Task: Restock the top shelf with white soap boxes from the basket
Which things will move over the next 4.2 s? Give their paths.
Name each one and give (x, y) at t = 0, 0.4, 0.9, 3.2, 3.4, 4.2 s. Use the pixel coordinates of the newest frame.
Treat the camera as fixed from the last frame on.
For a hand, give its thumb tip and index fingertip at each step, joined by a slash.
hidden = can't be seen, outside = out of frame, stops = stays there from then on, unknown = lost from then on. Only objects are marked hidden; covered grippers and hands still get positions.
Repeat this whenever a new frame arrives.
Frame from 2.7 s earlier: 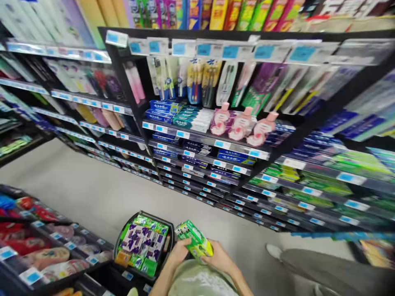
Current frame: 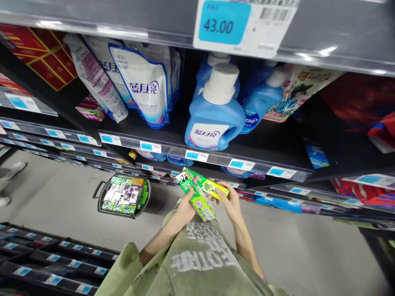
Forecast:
green Darlie toothpaste box with purple flower: (196, 196) (214, 197) (219, 193) hidden outside outside
green and yellow Darlie toothpaste box: (209, 186) (225, 193) (223, 187) hidden outside outside
left hand: (196, 187)/(197, 178) (212, 186)/(211, 178) (221, 190)/(213, 180) unknown
right hand: (217, 191)/(216, 185) (233, 195)/(229, 191) (233, 205)/(228, 191) unknown

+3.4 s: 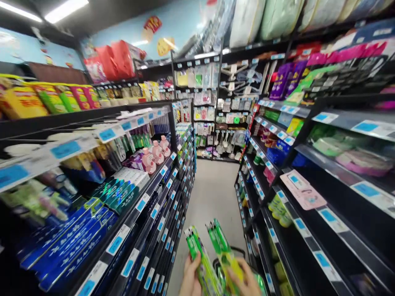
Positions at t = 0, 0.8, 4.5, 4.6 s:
green Darlie toothpaste box with purple flower: (201, 261) (193, 193) (198, 156) (198, 155)
green and yellow Darlie toothpaste box: (224, 253) (214, 179) (184, 148) (184, 148)
left hand: (200, 248)/(199, 242) (192, 190)/(192, 187) (198, 156)/(193, 157) (198, 154)/(193, 156)
right hand: (227, 254)/(227, 251) (220, 184)/(216, 184) (193, 145)/(192, 148) (197, 148)/(197, 152)

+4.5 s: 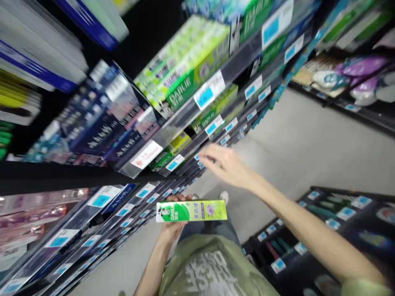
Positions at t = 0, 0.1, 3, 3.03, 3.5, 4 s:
right hand: (199, 159)/(195, 161) (205, 190)/(203, 190) unknown

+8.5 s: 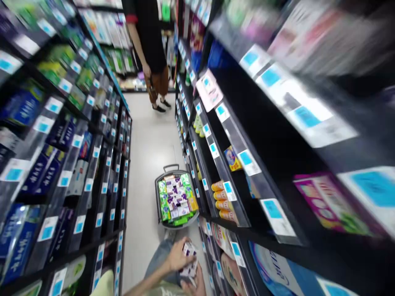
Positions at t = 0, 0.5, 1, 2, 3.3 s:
white and purple Lux soap box: (189, 251) (202, 280) outside (230, 263) (224, 262)
white and purple Lux soap box: (188, 270) (193, 285) (189, 295) outside outside
left hand: (192, 257)/(191, 244) (199, 278)/(194, 266) unknown

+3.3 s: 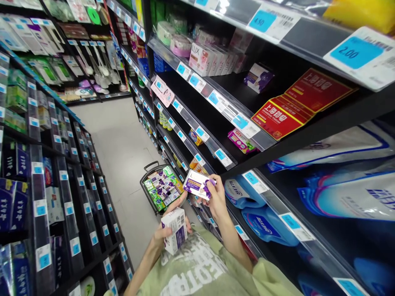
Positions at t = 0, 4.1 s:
white and purple Lux soap box: (199, 185) (254, 77)
white and purple Lux soap box: (175, 229) (162, 203)
left hand: (172, 227)/(178, 199) (169, 185)/(176, 185)
right hand: (206, 181)/(209, 180) (159, 219)/(158, 187)

